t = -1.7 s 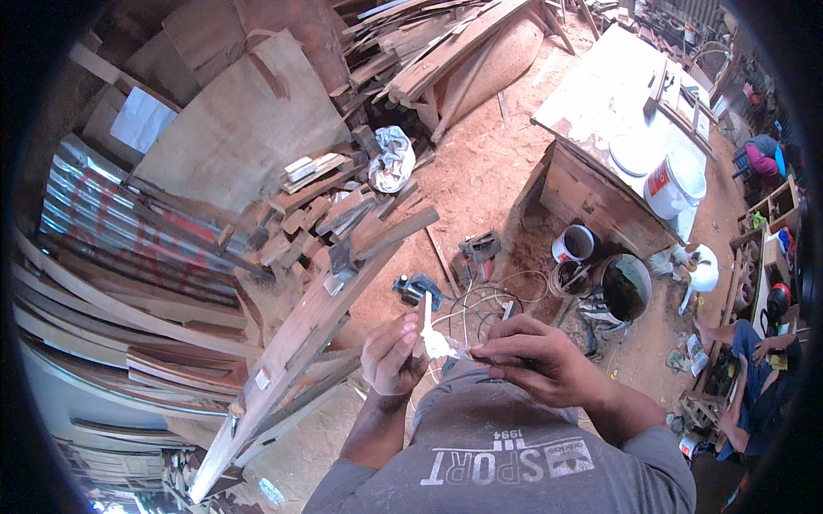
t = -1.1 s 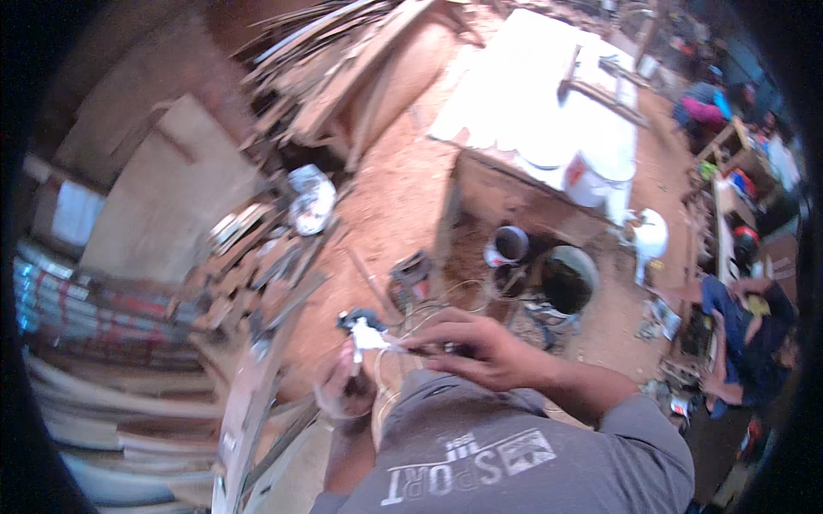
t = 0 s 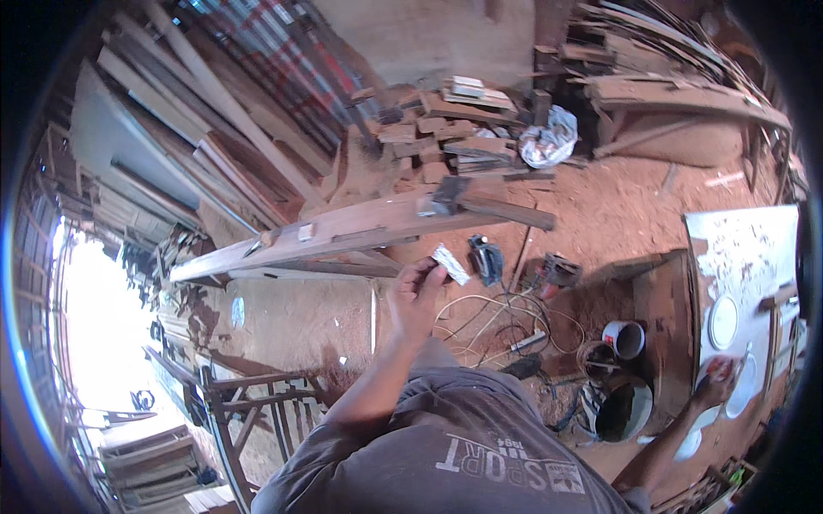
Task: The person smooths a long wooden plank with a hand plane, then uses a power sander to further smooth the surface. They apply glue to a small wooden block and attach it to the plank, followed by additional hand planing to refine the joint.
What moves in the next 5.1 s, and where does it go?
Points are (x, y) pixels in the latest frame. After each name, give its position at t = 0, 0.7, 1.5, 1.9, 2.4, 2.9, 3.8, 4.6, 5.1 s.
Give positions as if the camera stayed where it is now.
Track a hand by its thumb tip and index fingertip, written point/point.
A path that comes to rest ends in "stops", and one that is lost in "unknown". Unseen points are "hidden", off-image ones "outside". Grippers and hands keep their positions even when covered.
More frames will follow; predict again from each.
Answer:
small wooden block: (451, 265) (336, 243) (343, 240) (344, 238) (344, 241) (341, 243) (352, 242) (364, 242) hidden
left hand: (435, 274)/(432, 265) (347, 260)/(343, 250) (352, 262)/(353, 254) (351, 267)/(354, 256) (349, 269)/(354, 253) (348, 266)/(345, 255) (351, 265)/(352, 252) (365, 263)/(361, 243) (357, 268)/(349, 238)
right hand: (722, 359)/(732, 355) (484, 354)/(487, 352) (432, 296)/(431, 287) (372, 266)/(365, 250) (373, 265)/(365, 251) (371, 258)/(363, 246) (363, 254)/(369, 212) (380, 247)/(386, 206) (362, 249)/(370, 235)

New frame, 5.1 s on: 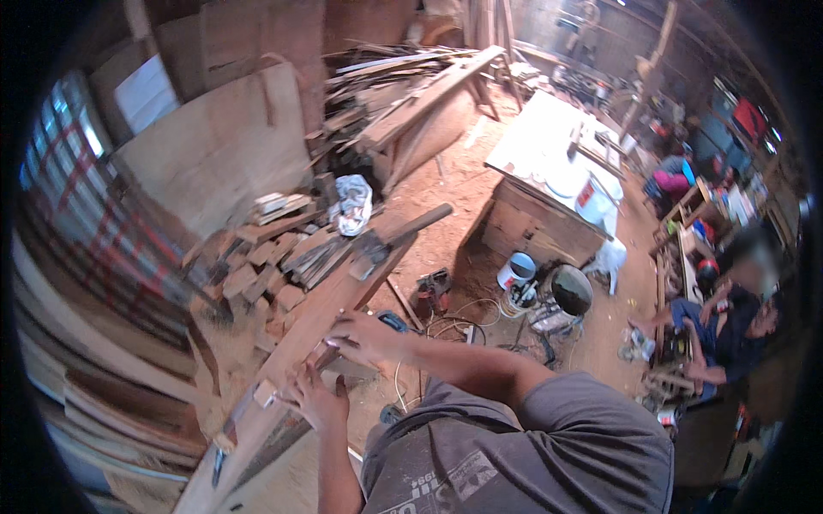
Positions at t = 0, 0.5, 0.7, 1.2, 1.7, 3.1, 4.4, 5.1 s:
left hand: (340, 381)/(309, 362) (413, 384)/(403, 374) (409, 380)/(398, 377) (438, 417)/(436, 425) (482, 307)/(467, 313) (366, 410)/(361, 404) (363, 407)/(359, 401) (368, 413)/(362, 407)
right hand: (338, 351)/(331, 336) (501, 297)/(499, 297) (530, 231)/(531, 234) (552, 181)/(551, 180) (511, 215)/(510, 216) (367, 402)/(368, 399) (367, 395)/(372, 393) (372, 407)/(375, 401)

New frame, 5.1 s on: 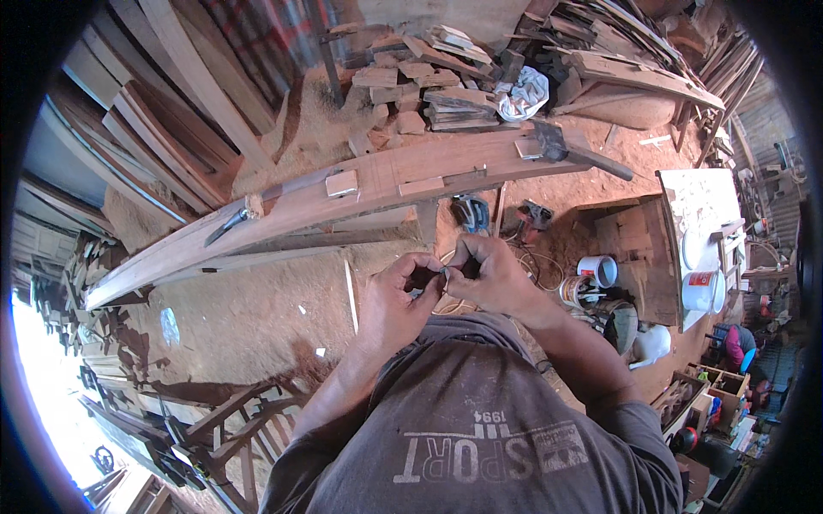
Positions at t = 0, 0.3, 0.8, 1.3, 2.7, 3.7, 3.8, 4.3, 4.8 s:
left hand: (436, 280)/(435, 269) (431, 278)/(431, 269) (432, 281)/(433, 269) (430, 289)/(432, 275) (425, 269)/(423, 262) (468, 148)/(461, 146) (460, 150)/(453, 148) (468, 155)/(454, 151) (477, 143)/(467, 136)
right hand: (447, 277)/(454, 273) (445, 274)/(444, 273) (444, 273)/(443, 275) (441, 288)/(445, 285) (499, 154)/(511, 152) (683, 251)/(677, 250) (697, 247)/(690, 240) (603, 174)/(605, 156) (608, 186)/(615, 177)

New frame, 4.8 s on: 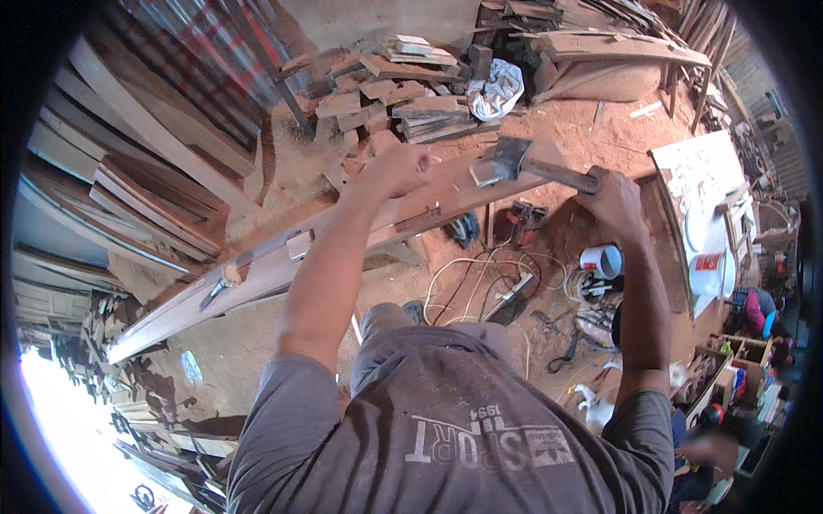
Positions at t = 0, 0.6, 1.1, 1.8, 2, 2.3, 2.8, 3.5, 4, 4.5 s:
hatchet with wooden handle: (538, 167) (495, 221) (494, 224) (448, 214) (428, 216) (412, 221) (407, 228) (444, 232) (409, 218) (416, 223)
left hand: (431, 174)/(420, 168) (380, 221)/(381, 214) (385, 227)/(386, 219) (388, 230)/(390, 223) (390, 230)/(392, 223) (389, 229)/(384, 216) (389, 231)/(375, 210) (380, 247)/(380, 235) (385, 241)/(378, 239) (387, 241)/(382, 234)
right hand: (584, 195)/(593, 182) (470, 287)/(478, 277) (473, 281)/(474, 266) (434, 265)/(459, 236) (427, 262)/(449, 231) (423, 259)/(433, 223) (425, 259)/(430, 225) (448, 269)/(462, 237) (422, 253)/(431, 219) (430, 252)/(437, 220)

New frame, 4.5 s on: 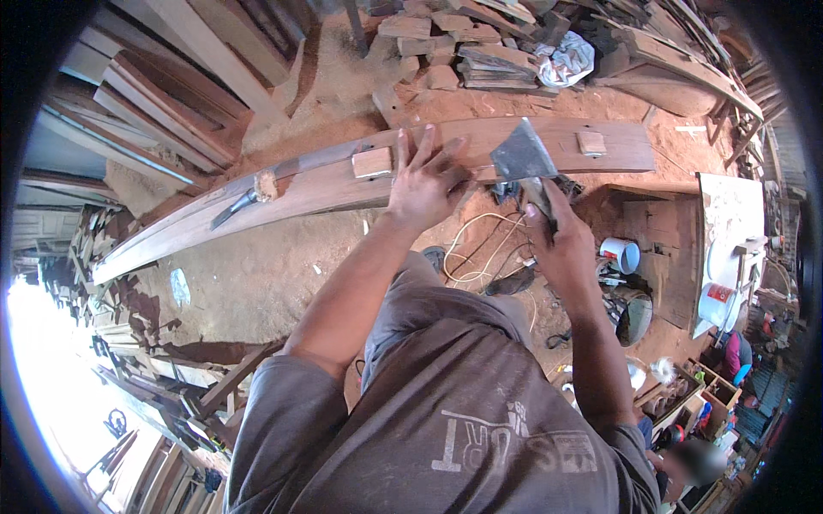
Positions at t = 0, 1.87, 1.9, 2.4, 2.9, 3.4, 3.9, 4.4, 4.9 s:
hatchet with wooden handle: (529, 172) (526, 181) (527, 187) (515, 169) (515, 182) (525, 164) (510, 166) (558, 248) (554, 295)
left hand: (470, 181)/(464, 172) (466, 182)/(462, 174) (466, 182)/(464, 172) (468, 180)/(465, 170) (468, 180)/(471, 165) (470, 179)/(470, 166) (464, 179)/(471, 164) (504, 164)/(498, 156) (538, 138)/(536, 128)
right hand: (532, 207)/(545, 176) (527, 218)/(539, 183) (526, 219)/(538, 183) (528, 207)/(535, 170) (530, 210)/(540, 180) (536, 202)/(541, 166) (529, 204)/(534, 170) (550, 283)/(563, 260) (547, 322)/(553, 311)

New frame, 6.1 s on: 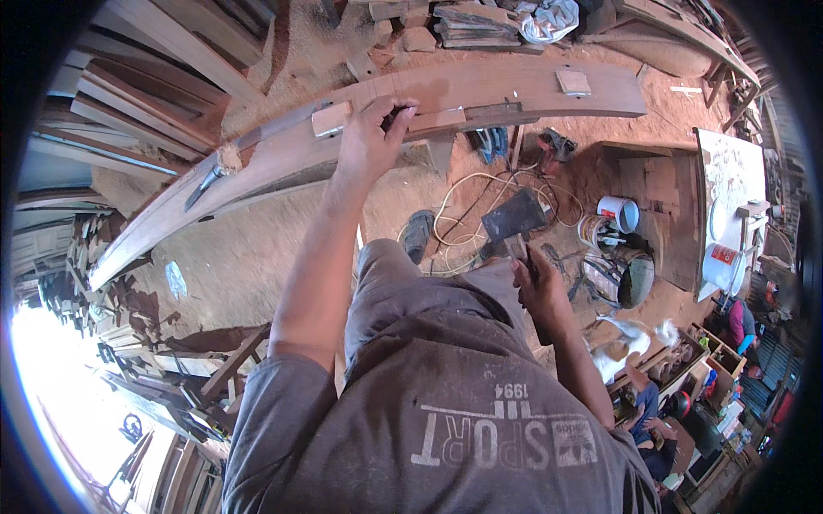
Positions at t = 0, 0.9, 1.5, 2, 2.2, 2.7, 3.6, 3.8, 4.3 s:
hatchet with wooden handle: (514, 231) (495, 141) (457, 122) (460, 121) (458, 122) (466, 109) (457, 114) (456, 127) (463, 110)
left hand: (410, 113)/(410, 106) (415, 121)/(418, 109) (417, 123)/(408, 100) (415, 124)/(407, 103) (412, 125)/(405, 106) (435, 138)/(400, 92) (428, 136)/(397, 95) stops
right hand: (516, 264)/(520, 253) (500, 191)/(513, 163) (472, 161)/(478, 120) (474, 161)/(481, 123) (475, 160)/(483, 123) (479, 152)/(485, 111) (477, 154)/(480, 115) (479, 156)/(479, 117) (480, 146)/(479, 107)

